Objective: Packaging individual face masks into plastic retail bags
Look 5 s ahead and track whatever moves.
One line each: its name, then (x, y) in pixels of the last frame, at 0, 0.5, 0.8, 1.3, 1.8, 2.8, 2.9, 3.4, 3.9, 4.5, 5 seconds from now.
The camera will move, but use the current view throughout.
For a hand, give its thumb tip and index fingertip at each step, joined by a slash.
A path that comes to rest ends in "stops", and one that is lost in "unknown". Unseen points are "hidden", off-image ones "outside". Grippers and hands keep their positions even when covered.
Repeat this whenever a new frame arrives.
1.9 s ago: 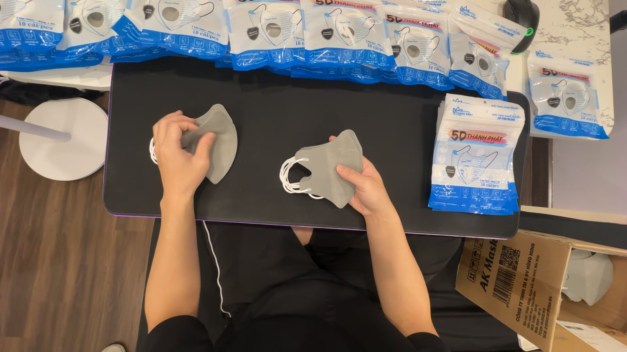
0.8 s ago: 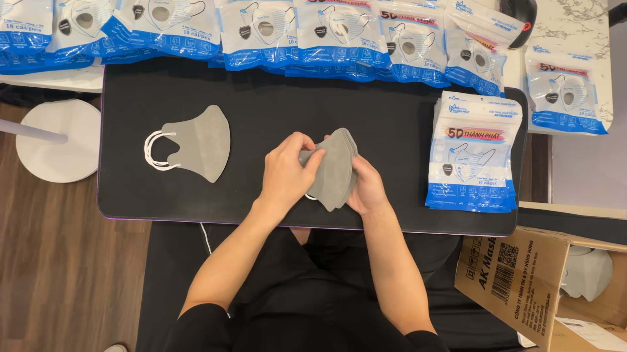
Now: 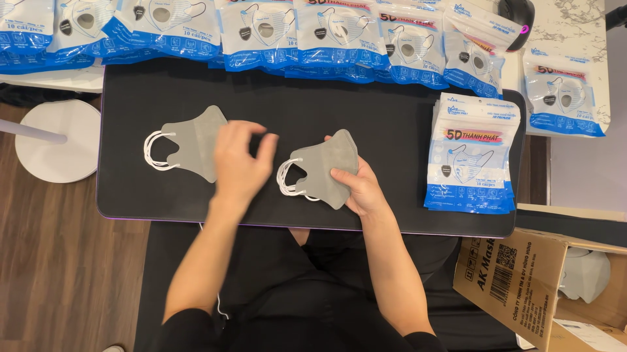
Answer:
small stack of gray face masks: (325, 170) (323, 170) (324, 170) (324, 170) (328, 170) (330, 172) (329, 170) (325, 170) (323, 171) (337, 165) (334, 171)
gray face mask: (196, 143) (196, 143) (202, 147) (195, 148) (268, 169) (330, 170) hidden hidden hidden hidden hidden
gray face mask: hidden hidden hidden (201, 141) (201, 141) (201, 141) (201, 141) (208, 145) (205, 152) (310, 183) (338, 168)
left hand: (270, 135)/(264, 134) (207, 129)/(194, 121) (201, 128)/(190, 133) (186, 120)/(184, 123) (258, 145)/(254, 133) (328, 150)/(322, 141) (309, 142)/(306, 134) (203, 130)/(200, 116) (200, 132)/(194, 131) (311, 162)/(307, 139) (330, 150)/(330, 141)
right hand: (329, 172)/(328, 147) (328, 174)/(327, 145) (329, 175)/(327, 145) (329, 175)/(327, 145) (329, 173)/(327, 145) (330, 168)/(330, 151) (329, 167)/(330, 150) (328, 169)/(328, 149) (328, 168)/(328, 150) (330, 169)/(329, 151) (356, 151)/(334, 144)

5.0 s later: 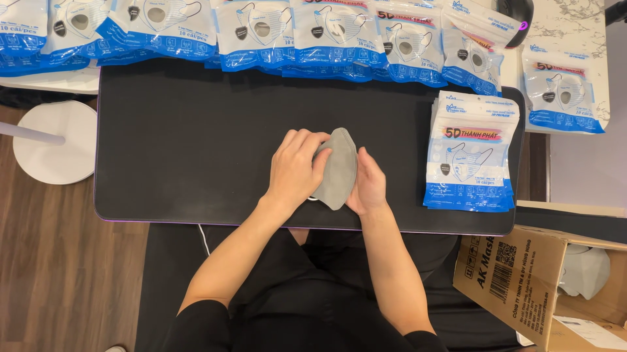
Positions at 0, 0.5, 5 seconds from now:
right hand: (354, 150)/(332, 143) (331, 171)/(337, 138) (576, 202)/(577, 178)

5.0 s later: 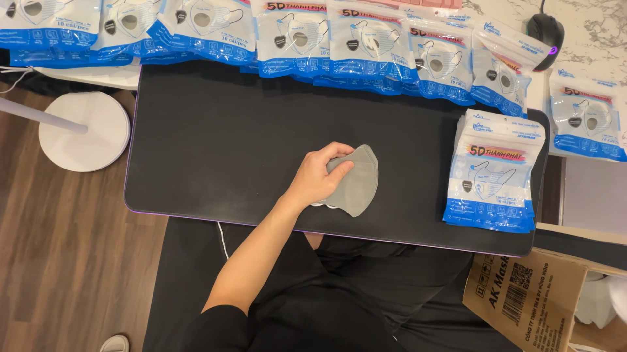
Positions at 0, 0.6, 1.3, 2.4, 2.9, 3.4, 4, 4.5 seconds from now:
thick stack of gray face masks: hidden (213, 112) (212, 132) (227, 132) stops
gray face mask: hidden hidden hidden hidden (222, 129) (222, 127) (265, 171) (353, 180)
left hand: (350, 163)/(354, 153) (352, 160)/(349, 151) (353, 157)/(352, 148) (348, 160)/(348, 148) (221, 117)/(213, 97) (226, 119)/(212, 102) (259, 156)/(257, 153) (343, 161)/(347, 153)
right hand: (597, 229)/(600, 204) (217, 119)/(230, 96) (231, 119)/(260, 118) (352, 179)/(347, 161) (351, 179)/(344, 148) (351, 178)/(338, 157) (353, 176)/(346, 149) (370, 165)/(350, 156)

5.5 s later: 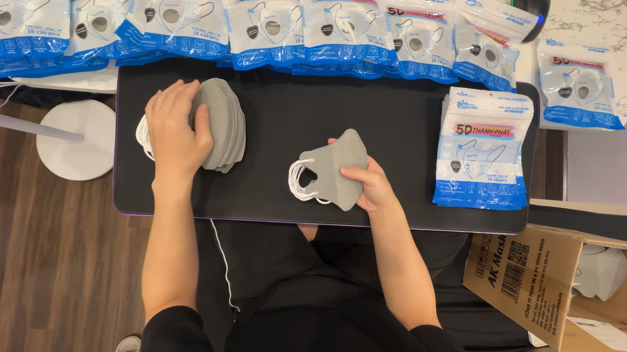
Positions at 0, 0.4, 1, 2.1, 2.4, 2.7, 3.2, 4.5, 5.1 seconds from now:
gray face mask: (207, 122) (208, 122) (197, 126) (342, 168) hidden hidden hidden hidden hidden
gray face mask: hidden hidden hidden (204, 124) (204, 124) (204, 124) (209, 121) (343, 169) hidden
left hand: (202, 105)/(199, 86) (200, 104)/(195, 90) (172, 104)/(172, 103) (338, 145)/(338, 138) (316, 142)/(315, 131) (189, 100)/(189, 83) (203, 107)/(192, 90) (333, 150)/(337, 139) (423, 181)/(420, 161)
right hand: (338, 171)/(332, 145) (339, 172)/(331, 143) (338, 172)/(330, 144) (341, 168)/(337, 150) (334, 166)/(335, 148) (334, 169)/(330, 145) (333, 168)/(330, 144) (370, 141)/(341, 141) (338, 160)/(343, 151)

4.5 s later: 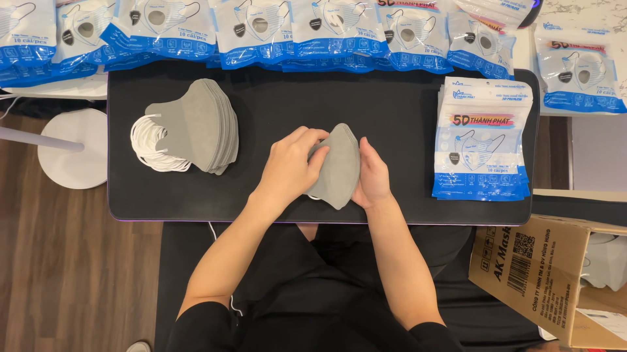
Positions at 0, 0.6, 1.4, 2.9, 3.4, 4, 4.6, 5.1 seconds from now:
small stack of gray face masks: (334, 168) (323, 160) (325, 161) (356, 134) (354, 179) (356, 193) (359, 189) (355, 201)
blue and white plastic retail bag: (482, 138) (482, 138) (470, 140) (336, 186) (301, 142) (280, 145) (300, 156) (325, 160)
left hand: (324, 147)/(327, 137) (417, 175)/(413, 155) (451, 170)/(427, 149) (307, 145)/(317, 149) (338, 192)/(339, 162) (314, 175)/(321, 175) (333, 183)/(345, 172) (343, 206)/(359, 181)
right hand: (362, 137)/(333, 139) (329, 158)/(333, 148) (324, 163)/(325, 143) (334, 169)/(338, 157) (338, 173)/(340, 165) (351, 204)/(357, 186) (339, 190)/(350, 181) (340, 190)/(349, 196)

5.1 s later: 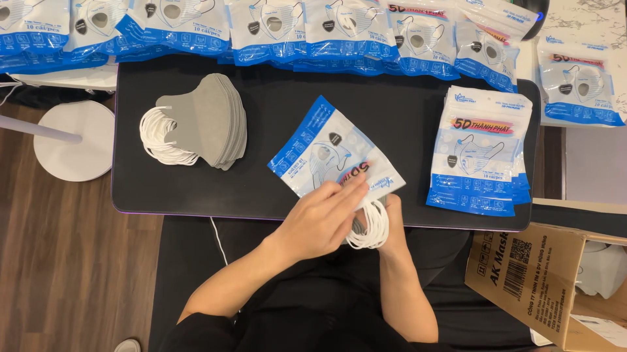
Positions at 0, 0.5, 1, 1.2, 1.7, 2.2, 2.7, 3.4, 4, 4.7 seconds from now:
small stack of gray face masks: (361, 203) (370, 192) hidden hidden hidden hidden hidden hidden hidden hidden
blue and white plastic retail bag: (336, 162) (352, 161) (367, 169) (362, 171) (340, 179) (343, 180) (335, 213) (334, 221) (332, 230) (335, 239)
left hand: (352, 208)/(368, 184) (352, 220)/(375, 196) (353, 226)/(381, 200) (356, 237)/(382, 209) (358, 237)/(377, 221) (356, 240)/(377, 221) (313, 217)/(311, 211) (295, 211)/(295, 211) (309, 226)/(306, 228) (334, 236)/(329, 236)
right hand: (346, 192)/(355, 199) (344, 186)/(351, 186) (361, 188)/(365, 184) (363, 188)/(367, 182) (350, 183)/(354, 170) (355, 199)/(356, 176) (368, 237)/(366, 225) (378, 221)/(384, 215) (353, 233)/(361, 229) (342, 231)/(338, 236)

